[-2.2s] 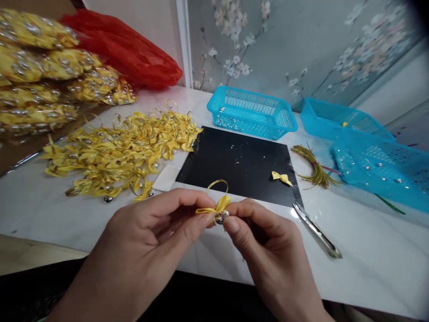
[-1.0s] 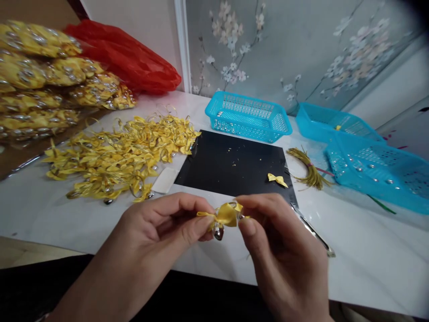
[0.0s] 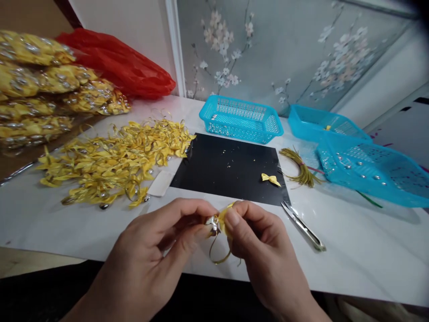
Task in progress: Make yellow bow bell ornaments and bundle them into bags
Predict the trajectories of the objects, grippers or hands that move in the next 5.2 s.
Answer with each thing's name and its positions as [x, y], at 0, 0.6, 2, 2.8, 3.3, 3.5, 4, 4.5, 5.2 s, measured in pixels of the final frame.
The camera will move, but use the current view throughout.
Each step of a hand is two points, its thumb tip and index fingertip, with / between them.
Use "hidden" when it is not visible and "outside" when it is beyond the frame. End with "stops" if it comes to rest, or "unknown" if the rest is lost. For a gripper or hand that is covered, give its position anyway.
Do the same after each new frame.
yellow bow bell ornament with gold loop: [219, 223] [218, 228] [220, 223] [209, 224] [204, 222] [202, 220] [204, 227] [207, 229] [184, 242]
needle with yellow thread: [239, 262] [240, 263] [241, 263] [230, 264] [239, 257] [240, 259] [230, 265] [232, 264] hidden
left hand: [205, 224]/[219, 218] [203, 226]/[219, 221] [197, 239]/[199, 215] [208, 228]/[213, 216] [204, 227]/[206, 215] [203, 226]/[206, 211] [204, 232]/[207, 217] [191, 230]/[193, 210] [175, 230]/[179, 227]
right hand: [227, 210]/[225, 234] [227, 217]/[227, 243] [234, 213]/[229, 240] [222, 219]/[224, 252] [242, 216]/[225, 211] [241, 220]/[227, 208] [215, 221]/[217, 239] [217, 216]/[218, 236] [211, 217]/[198, 208]

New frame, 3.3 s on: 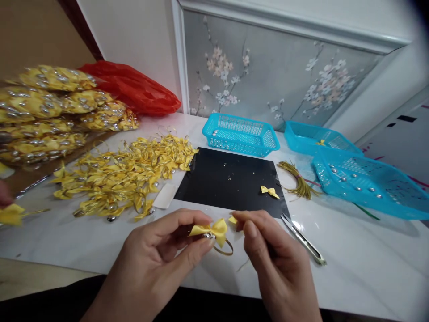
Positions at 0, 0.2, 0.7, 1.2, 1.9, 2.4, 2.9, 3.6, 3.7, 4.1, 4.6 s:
yellow bow bell ornament with gold loop: [210, 233] [209, 230] [210, 237] [213, 238] [191, 251] [179, 246] [169, 258] [167, 250] [166, 251] [158, 250] [159, 259]
needle with yellow thread: [243, 265] [244, 267] [235, 272] [237, 272] hidden hidden hidden hidden hidden hidden hidden
left hand: [211, 237]/[212, 225] [210, 236]/[212, 222] [210, 242]/[213, 227] [198, 240]/[200, 220] [184, 240]/[188, 236] [166, 238]/[171, 231] [152, 237]/[170, 227] [146, 239]/[161, 232] [150, 242]/[162, 236] [150, 247]/[158, 243] [156, 263]/[162, 256]
right hand: [245, 227]/[230, 221] [244, 230]/[231, 219] [221, 230]/[223, 248] [223, 226]/[223, 246] [216, 228]/[204, 220] [183, 238]/[184, 252] [173, 249]/[181, 267] [171, 245]/[175, 257] [170, 246]/[173, 259] [177, 241]/[175, 249] [166, 250]/[171, 267]

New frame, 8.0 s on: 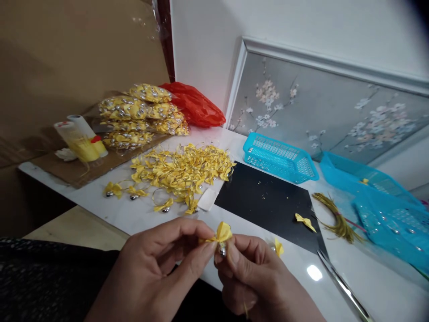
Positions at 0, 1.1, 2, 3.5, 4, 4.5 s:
yellow bow bell ornament with gold loop: [221, 238] [222, 242] [215, 241] [180, 221] stops
right hand: [226, 243]/[221, 268] [234, 238]/[233, 239] [228, 235]/[227, 257] unknown

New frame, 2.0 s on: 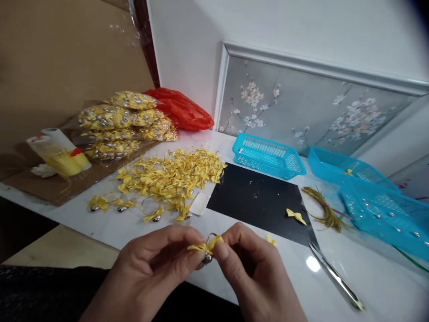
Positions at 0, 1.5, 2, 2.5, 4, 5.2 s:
yellow bow bell ornament with gold loop: [206, 249] [156, 209] stops
yellow bow with silver bell: [271, 241] hidden hidden hidden [272, 279] [264, 279]

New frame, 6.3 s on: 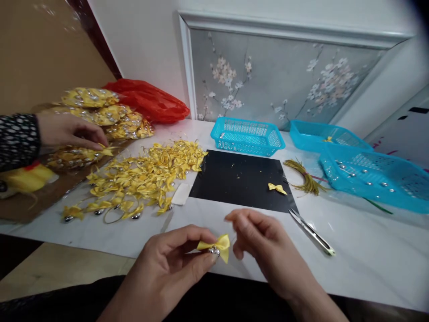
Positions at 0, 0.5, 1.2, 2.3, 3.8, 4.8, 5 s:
yellow bow with silver bell: [215, 248] [215, 244] [215, 239] [223, 222] [229, 205] stops
needle with yellow thread: [228, 224] [250, 194] hidden [252, 221] [302, 197] outside [287, 218]
right hand: [238, 212]/[232, 225] [254, 191]/[248, 194] [221, 230]/[226, 246] [274, 231]/[251, 223] [312, 197]/[302, 201] [418, 180]/[396, 171] [337, 172]/[316, 166]

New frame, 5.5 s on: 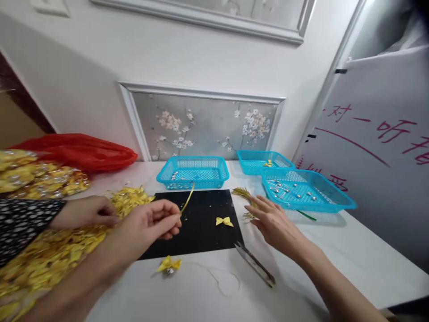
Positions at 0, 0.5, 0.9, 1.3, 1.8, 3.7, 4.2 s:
thin gold strip: [188, 199] outside outside outside outside hidden hidden
left hand: [183, 214]/[182, 221] outside outside outside outside [5, 296]/[5, 299] [2, 293]/[3, 302]
right hand: [253, 218]/[242, 209] [167, 282]/[172, 264] [141, 309]/outside [164, 311]/[149, 285] outside unknown

